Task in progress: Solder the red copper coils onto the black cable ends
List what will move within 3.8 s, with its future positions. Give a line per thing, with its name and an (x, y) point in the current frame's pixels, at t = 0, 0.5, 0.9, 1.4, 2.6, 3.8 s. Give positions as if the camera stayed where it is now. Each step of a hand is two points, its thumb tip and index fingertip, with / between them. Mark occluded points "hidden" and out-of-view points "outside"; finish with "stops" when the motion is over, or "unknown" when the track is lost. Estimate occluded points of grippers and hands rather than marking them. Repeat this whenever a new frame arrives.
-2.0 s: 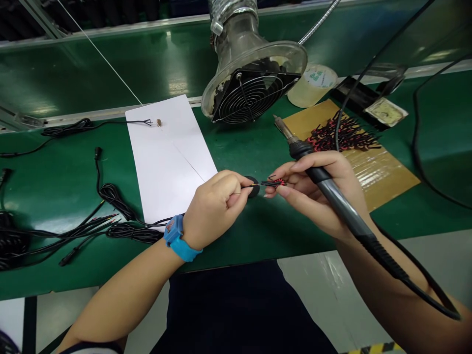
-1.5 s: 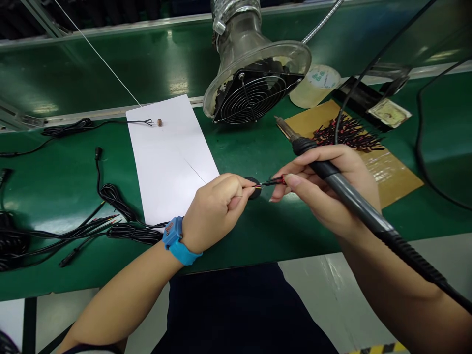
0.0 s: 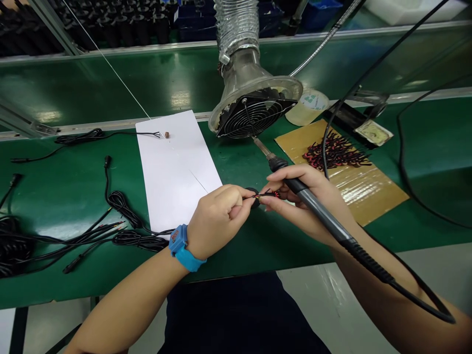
soldering iron: (308, 199) (304, 200) (307, 189) (306, 191) (311, 190) (307, 195)
red copper coil with black leads: (271, 195) (267, 193) (266, 192) (267, 194) (265, 196) (261, 195)
right hand: (264, 200)/(272, 181) (259, 197)/(270, 179) (263, 196)/(273, 175) (265, 197)/(270, 178) (270, 195)/(280, 174) (263, 196)/(276, 178)

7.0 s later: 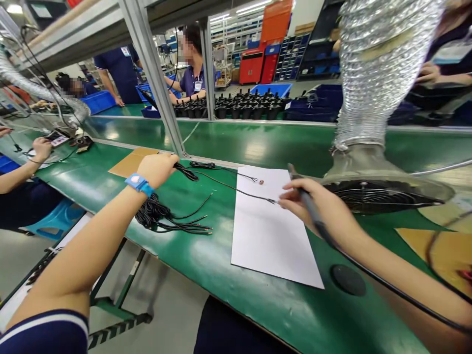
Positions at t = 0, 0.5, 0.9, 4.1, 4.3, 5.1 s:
soldering iron: (308, 204) (268, 189) (269, 185) outside outside (428, 308)
bundled black cable: (184, 172) (195, 174) (196, 172) (199, 166) stops
red copper coil with black leads: (280, 203) (259, 186) (261, 182) (268, 176) stops
red copper coil with black leads: hidden hidden hidden outside outside (384, 282)
left hand: (177, 170)/(175, 165) (189, 174)/(186, 170) (191, 172)/(188, 168) unknown
right hand: (274, 197)/(277, 187) (260, 188)/(257, 183) (259, 185)/(258, 178) outside outside (376, 291)/(396, 291)

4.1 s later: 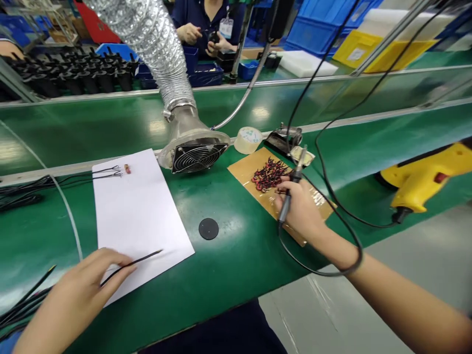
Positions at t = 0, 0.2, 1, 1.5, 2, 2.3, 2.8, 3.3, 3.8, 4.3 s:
soldering iron: (290, 192) (272, 211) (236, 231) (233, 237) (236, 232) (232, 231) (235, 231) (235, 236) (222, 238) (237, 229)
bundled black cable: hidden (30, 335) (46, 325) stops
red copper coil with black leads: (280, 192) (252, 214) (218, 227) (215, 229) (216, 226) (214, 227) (214, 227) (213, 230) (210, 231) (218, 226)
thin silver solder wire: hidden hidden (138, 205) (140, 205) (137, 207) (137, 207) (143, 206) (140, 224) (129, 218) (131, 217)
right hand: (276, 196)/(277, 187) (251, 219)/(252, 210) (219, 235)/(222, 231) (217, 238)/(220, 241) (219, 230)/(222, 229) (215, 229)/(217, 226) (219, 229)/(221, 223) (217, 235)/(220, 234) (217, 241)/(211, 245) (221, 230)/(222, 227)

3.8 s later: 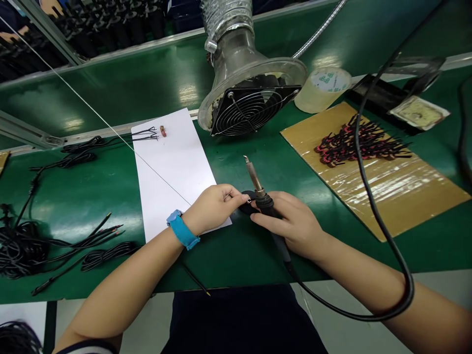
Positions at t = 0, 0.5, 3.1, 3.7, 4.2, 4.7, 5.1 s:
soldering iron: (268, 211) (292, 205) (227, 234) (293, 217) (300, 212) (300, 224) (283, 219)
bundled black cable: (108, 255) (108, 255) hidden (135, 234) (141, 232) (141, 233) (137, 236)
red copper coil with black leads: (254, 203) (264, 198) (245, 204) (245, 204) hidden hidden hidden
thin silver solder wire: (164, 180) (166, 180) (64, 185) (132, 177) (169, 172) stops
right hand: (261, 214)/(254, 218) (266, 203)/(272, 200) (225, 236)/(211, 230) (254, 208)/(264, 202) (253, 201)/(267, 193) (254, 209)/(267, 204) (249, 206)/(252, 209)

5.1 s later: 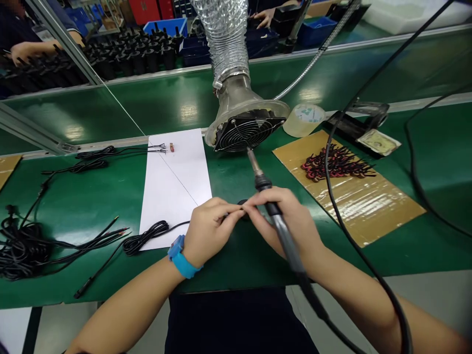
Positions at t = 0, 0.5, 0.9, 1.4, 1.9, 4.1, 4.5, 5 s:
soldering iron: (277, 218) (288, 216) (292, 212) (292, 215) (292, 210) (326, 242) (298, 236) (279, 220)
thin silver solder wire: (179, 181) (179, 180) (184, 182) (192, 170) (196, 177) (187, 182) (185, 184) (192, 181)
left hand: (240, 212)/(245, 213) (239, 208)/(243, 207) (230, 203)/(242, 190) (241, 207)/(240, 203) (244, 204)/(246, 204) (239, 210)/(244, 215) (240, 210)/(244, 212) (241, 211)/(245, 208)
right hand: (249, 209)/(252, 210) (250, 205)/(259, 198) (250, 205)/(265, 194) (248, 206)/(267, 196) (248, 200)/(268, 191) (295, 235)/(293, 226) (269, 218)/(260, 209) (252, 209)/(251, 201)

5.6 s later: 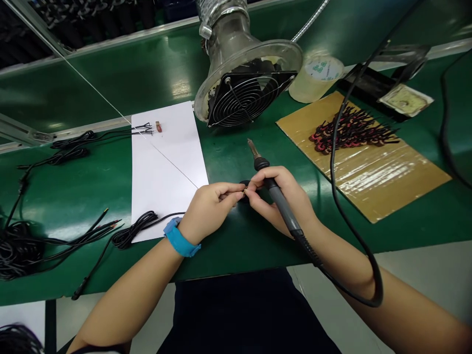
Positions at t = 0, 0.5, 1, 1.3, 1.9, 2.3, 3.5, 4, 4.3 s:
soldering iron: (279, 199) (319, 218) (293, 219) (293, 220) (335, 246) (281, 224) (330, 250) stops
bundled black cable: (134, 228) (137, 227) (141, 226) (141, 225) (143, 224) (139, 226) (143, 225) stops
thin silver solder wire: (176, 165) (179, 168) (187, 167) (187, 169) (189, 164) (185, 165) (189, 165) stops
right hand: (251, 192)/(254, 182) (288, 202)/(288, 182) (260, 201)/(263, 192) (259, 201)/(263, 193) (304, 238)/(311, 213) (260, 215)/(252, 206) (294, 239)/(300, 221) stops

